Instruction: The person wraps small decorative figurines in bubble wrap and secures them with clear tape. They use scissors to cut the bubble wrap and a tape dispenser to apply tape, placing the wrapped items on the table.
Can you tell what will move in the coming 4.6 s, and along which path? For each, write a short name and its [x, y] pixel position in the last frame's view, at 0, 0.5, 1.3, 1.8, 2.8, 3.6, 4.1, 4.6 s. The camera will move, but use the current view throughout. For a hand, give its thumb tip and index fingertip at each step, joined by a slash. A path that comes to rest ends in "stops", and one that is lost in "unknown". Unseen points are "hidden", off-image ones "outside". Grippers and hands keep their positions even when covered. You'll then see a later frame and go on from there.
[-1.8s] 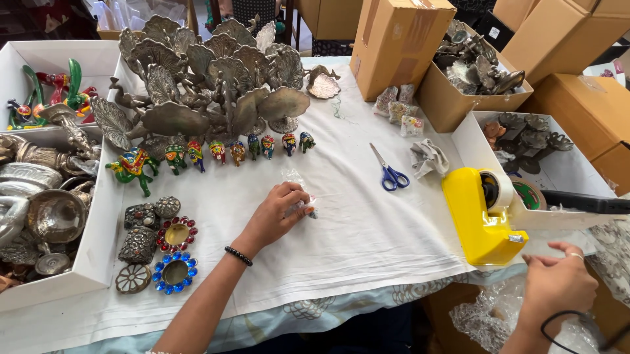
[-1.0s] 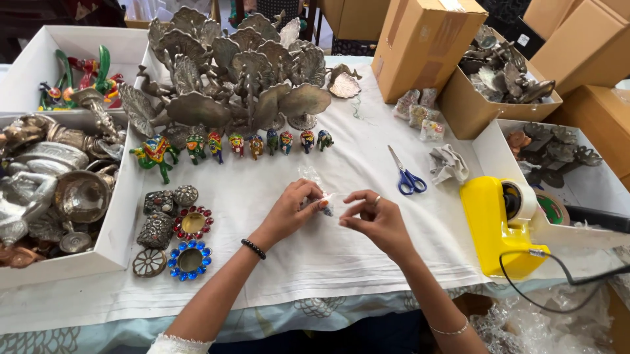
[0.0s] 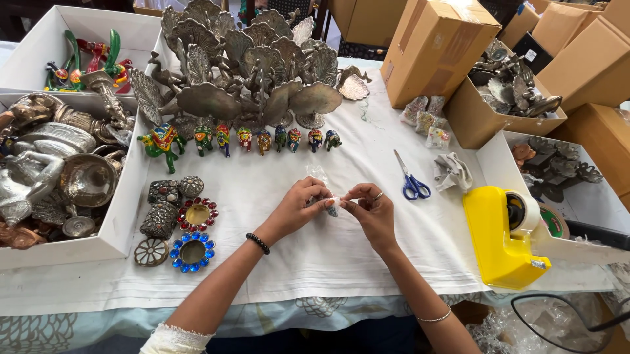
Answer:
left hand: [331, 203]/[330, 199] [327, 201]/[328, 198] [326, 210]/[316, 175] [323, 214]/[326, 212] [314, 188]/[313, 179] [325, 193]/[322, 184] [318, 190]/[326, 188] [327, 197]/[325, 191]
right hand: [342, 203]/[351, 194] [339, 197]/[347, 185] [330, 203]/[342, 179] [331, 186]/[331, 191] [327, 207]/[328, 183] [332, 199]/[336, 187] [335, 193]/[335, 188] [337, 198]/[334, 190]

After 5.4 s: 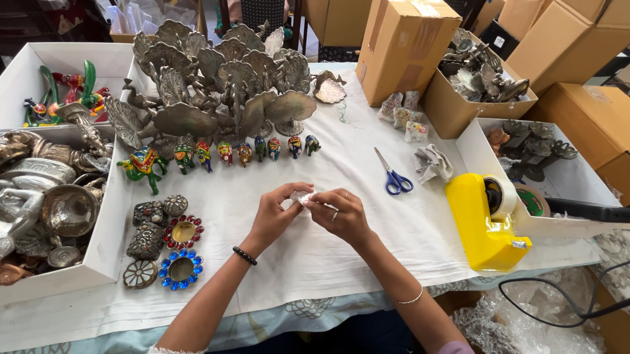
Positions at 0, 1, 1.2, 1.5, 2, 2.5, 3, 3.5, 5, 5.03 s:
piece of clear tape: hidden hidden hidden hidden [503, 222] [500, 224] [519, 234] [521, 247] [517, 255] [517, 255]
right hand: [313, 206]/[308, 201] [306, 209]/[305, 208] [325, 213]/[312, 207] [477, 206]/[479, 197] [516, 225]/[525, 234] [516, 230]/[525, 228] [532, 246]/[553, 244] [533, 256]/[551, 258] [525, 262]/[539, 269] [523, 261]/[537, 267]

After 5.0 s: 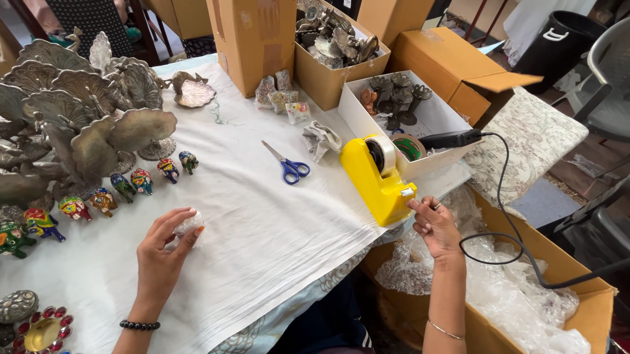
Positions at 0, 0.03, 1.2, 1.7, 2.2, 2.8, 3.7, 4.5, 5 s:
piece of clear tape: [411, 200] [411, 200] [362, 205] [212, 231] [202, 227] hidden hidden hidden hidden
left hand: [199, 230]/[193, 212] [199, 230]/[193, 212] [207, 230]/[199, 209] [199, 238]/[193, 215] [195, 238]/[191, 215] [178, 228]/[177, 207] [183, 227]/[172, 196] [195, 247]/[184, 213] [185, 241]/[182, 218]
right hand: [417, 204]/[429, 205] [416, 204]/[427, 205] [369, 212]/[374, 198] [216, 238]/[219, 220] [203, 232]/[210, 218] [190, 222]/[194, 214] [192, 258]/[204, 230] [198, 232]/[198, 223] [197, 232]/[199, 224]

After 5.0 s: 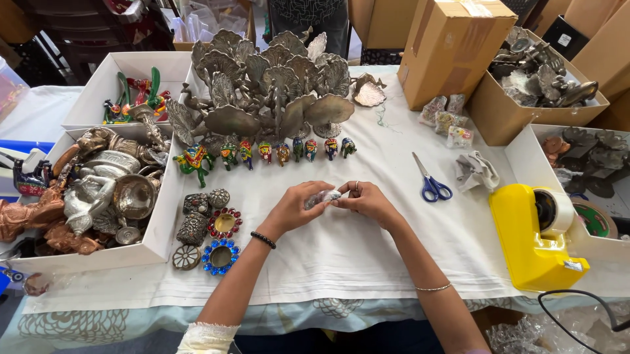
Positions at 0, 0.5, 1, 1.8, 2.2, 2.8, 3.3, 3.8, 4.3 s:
small bubble-wrapped figurine: [324, 200] [325, 197] [327, 195] [331, 194] [329, 191] [330, 190] [324, 190] [313, 172] [321, 178]
left hand: [326, 205]/[331, 187] [330, 204]/[322, 188] [326, 202]/[323, 196] [328, 205]/[324, 194] [325, 204]/[322, 193] [326, 202]/[324, 191] [322, 202]/[324, 183] [315, 182]/[313, 167] [318, 185]/[320, 172]
right hand: [334, 204]/[336, 198] [337, 201]/[336, 195] [335, 202]/[338, 196] [335, 201]/[334, 187] [336, 194]/[336, 188] [340, 190]/[341, 181] [335, 198]/[333, 192] unknown

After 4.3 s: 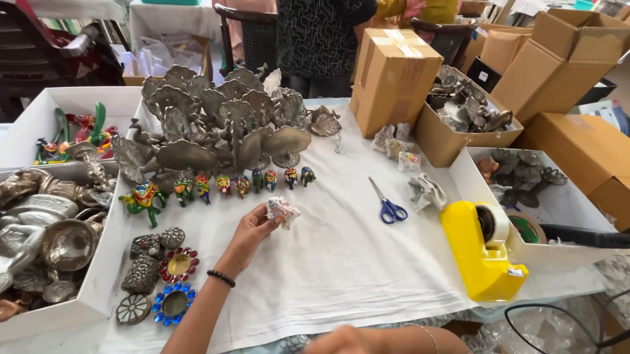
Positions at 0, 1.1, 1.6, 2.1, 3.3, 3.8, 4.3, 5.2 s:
small bubble-wrapped figurine: [282, 211] [389, 156] stops
clear bubble wrap sheet: hidden hidden hidden hidden [520, 151] [280, 189] [283, 196] [296, 216]
left hand: [279, 218]/[281, 205] [281, 221]/[284, 209] [283, 223]/[289, 217] [283, 224]/[289, 218] [286, 222]/[293, 216] [279, 226]/[255, 194] [264, 213]/[265, 195] [266, 218]/[274, 193]
right hand: [305, 353]/[290, 349] [392, 150]/[395, 138] outside [439, 345]/outside [558, 127]/[573, 126] [322, 200]/[326, 202] [333, 200]/[332, 202] [325, 210]/[322, 211]

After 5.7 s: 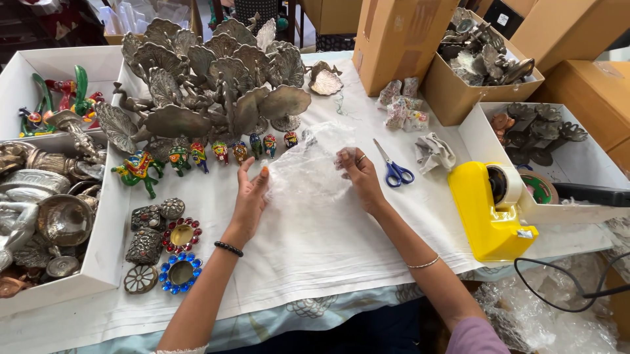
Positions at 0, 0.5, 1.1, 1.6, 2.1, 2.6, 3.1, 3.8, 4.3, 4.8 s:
clear bubble wrap sheet: [307, 172] [319, 173] [310, 162] [309, 168] [311, 186] [318, 195] [305, 199] stops
blue-handled scissors: [392, 167] [392, 167] [392, 167] [392, 167] [392, 167] [392, 167] [392, 167] [392, 167] [401, 177] [398, 197]
left hand: [265, 172]/[253, 157] [273, 180]/[276, 172] [274, 179]/[278, 176] [250, 168]/[255, 166] [258, 186]/[238, 177] [303, 215]/[298, 220] [315, 228]/[317, 195] [310, 215]/[320, 196] [320, 210]/[330, 197] [322, 232]/[335, 208]
right hand: [343, 153]/[337, 157] [368, 142]/[361, 143] [375, 139]/[370, 141] [378, 143]/[371, 148] [365, 158]/[375, 153] [356, 160]/[366, 151] [326, 186]/[325, 160] [363, 165]/[365, 147] [408, 191]/[414, 176] [424, 188]/[397, 190]

